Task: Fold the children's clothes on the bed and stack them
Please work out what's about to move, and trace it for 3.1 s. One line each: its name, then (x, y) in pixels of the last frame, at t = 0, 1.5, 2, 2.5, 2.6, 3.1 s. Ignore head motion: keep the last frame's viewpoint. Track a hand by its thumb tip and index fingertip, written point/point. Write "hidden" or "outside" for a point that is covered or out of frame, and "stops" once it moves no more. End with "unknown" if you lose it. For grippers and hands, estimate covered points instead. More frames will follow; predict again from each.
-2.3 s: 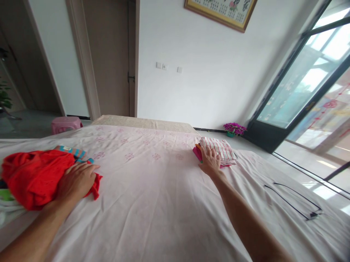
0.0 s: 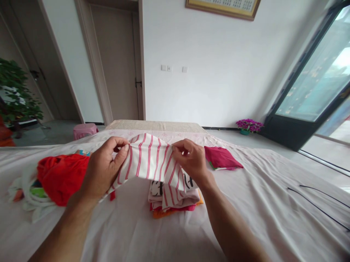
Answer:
white garment with red stripes: (150, 160) (113, 157) (100, 173) (88, 190) stops
white shirt with black CHINA lettering: (187, 183) (187, 183) (167, 178) (169, 163) (170, 168) (171, 175)
left hand: (132, 149)/(133, 148) (77, 137)/(78, 134) unknown
right hand: (174, 148)/(174, 150) (169, 151)/(172, 156) (164, 188)/(160, 179) (172, 149)/(171, 152) (177, 143)/(176, 147) (171, 147)/(170, 152)

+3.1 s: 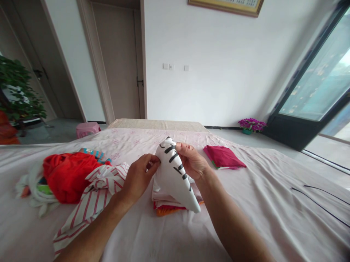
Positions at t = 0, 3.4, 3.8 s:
white shirt with black CHINA lettering: (175, 173) (109, 155) (109, 155)
pale pink garment: (164, 198) hidden (87, 150)
hot pink polka-dot garment: (171, 208) (171, 208) (175, 190)
right hand: (176, 145)/(174, 150) (173, 170)/(173, 167) (175, 171)/(173, 172)

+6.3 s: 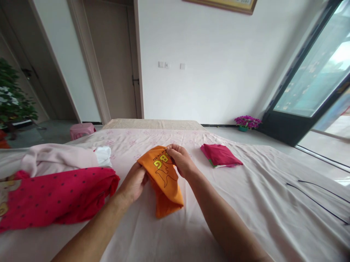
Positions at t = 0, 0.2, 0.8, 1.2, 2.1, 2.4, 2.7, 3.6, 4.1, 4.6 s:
orange printed shirt: (163, 178) (134, 178) (70, 178) (27, 178) stops
dark red shirt with white lettering: (221, 154) (221, 154) (223, 153) (192, 147) (156, 172) (156, 171) (156, 171) (176, 167) (158, 176) (151, 207)
magenta printed T-shirt: (223, 166) (223, 166) (208, 164) (195, 162) (154, 199) (155, 194) stops
right hand: (165, 150)/(167, 152) (168, 149)/(169, 152) (212, 162)/(213, 150) (194, 148)/(194, 142) (166, 175)/(166, 163) (166, 175)/(166, 163) (169, 173)/(167, 167) (186, 159)/(181, 162) (167, 169)/(161, 161) (191, 159)/(186, 150)

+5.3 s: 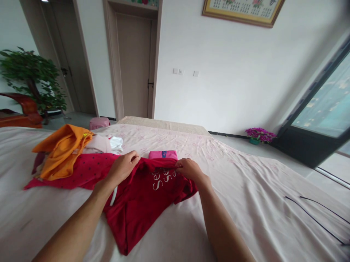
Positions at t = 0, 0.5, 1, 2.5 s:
dark red shirt with white lettering: (145, 195) (153, 191) hidden (77, 164)
magenta printed T-shirt: (163, 155) (163, 155) (162, 165) (166, 166)
left hand: (141, 158)/(140, 162) (161, 171)/(161, 162) unknown
right hand: (179, 171)/(176, 169) (170, 152)/(167, 155) (171, 173)/(167, 166) (187, 150)/(182, 149)

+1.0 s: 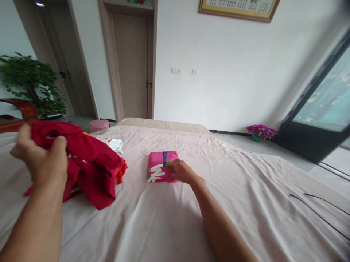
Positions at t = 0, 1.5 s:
right hand: (172, 175)/(167, 168) (187, 151)/(182, 150)

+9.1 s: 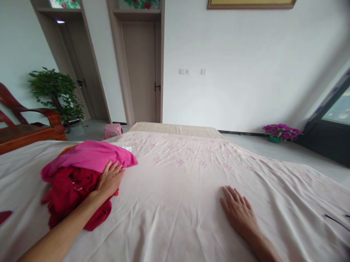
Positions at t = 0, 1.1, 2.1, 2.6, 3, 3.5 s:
magenta printed T-shirt: (90, 156) (108, 140) (161, 185) (164, 183) (172, 187) (171, 190)
left hand: (121, 177)/(126, 172) (108, 121)/(111, 117) (138, 184)/(139, 181) (139, 182)/(139, 181) (148, 199)/(149, 199) (149, 166)/(148, 162)
right hand: (223, 201)/(224, 188) (224, 200)/(223, 190) (205, 203)/(199, 185) (212, 183)/(205, 174) (219, 178)/(217, 172) (217, 178)/(215, 172)

